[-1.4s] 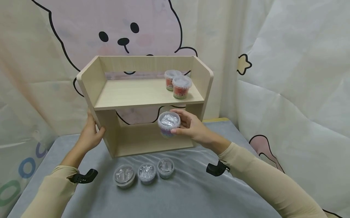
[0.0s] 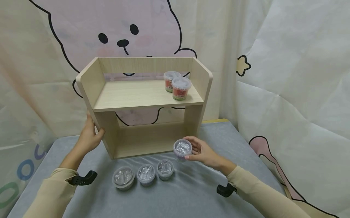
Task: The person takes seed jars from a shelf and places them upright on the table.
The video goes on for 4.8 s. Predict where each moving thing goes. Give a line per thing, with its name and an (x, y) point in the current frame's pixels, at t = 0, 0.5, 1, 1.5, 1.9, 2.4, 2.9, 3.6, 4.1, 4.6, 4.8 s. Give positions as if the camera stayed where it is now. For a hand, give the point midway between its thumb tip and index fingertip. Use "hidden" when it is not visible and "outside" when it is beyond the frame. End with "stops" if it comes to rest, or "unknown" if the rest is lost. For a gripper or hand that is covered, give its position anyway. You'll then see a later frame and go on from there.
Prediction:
clear seed jar with purple label: (183, 150) (187, 156) (185, 162) (184, 166) stops
right hand: (186, 149) (191, 155) (188, 161) (187, 164) (186, 165) (186, 166) (186, 163) (189, 142) (196, 115) (200, 89) (198, 85)

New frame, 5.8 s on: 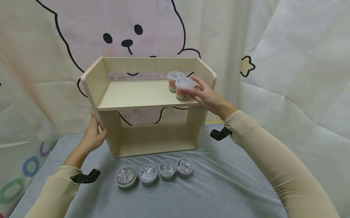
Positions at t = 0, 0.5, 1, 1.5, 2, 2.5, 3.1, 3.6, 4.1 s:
clear seed jar with red label: (184, 88) (184, 89) (184, 90) (186, 92) (189, 96) (193, 104) (198, 118) (200, 130) (201, 140)
right hand: (191, 82) (190, 83) (188, 84) (191, 87) (195, 90) (198, 100) (203, 115) (205, 128) (206, 139)

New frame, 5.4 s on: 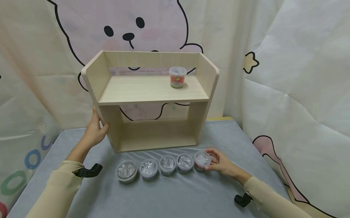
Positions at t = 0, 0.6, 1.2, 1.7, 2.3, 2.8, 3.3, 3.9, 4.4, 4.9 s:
right hand: (207, 161) (207, 161) (206, 142) (201, 124) (199, 110) (197, 98) (194, 84) (186, 71) (184, 70) (183, 70)

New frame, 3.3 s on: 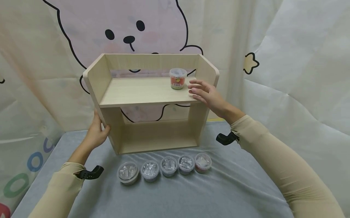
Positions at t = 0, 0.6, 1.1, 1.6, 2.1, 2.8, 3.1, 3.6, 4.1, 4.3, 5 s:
clear seed jar with red label: (178, 79) (178, 79) (178, 78) (178, 79) (178, 82) (182, 85) (182, 88) (181, 94) (186, 101) (190, 104) (198, 116)
right hand: (193, 85) (186, 72) (184, 72) (183, 71) (181, 75) (186, 77) (185, 81) (184, 88) (191, 95) (195, 99) (203, 112)

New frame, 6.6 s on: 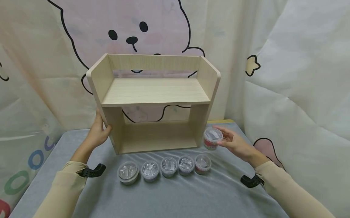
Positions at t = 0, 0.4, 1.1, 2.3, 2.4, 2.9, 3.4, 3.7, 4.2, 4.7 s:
clear seed jar with red label: (213, 138) (215, 143) (220, 150) (219, 159) stops
right hand: (218, 135) (221, 140) (226, 148) (225, 156) (225, 156) (225, 158) (226, 159) (226, 157) (226, 151) (225, 148)

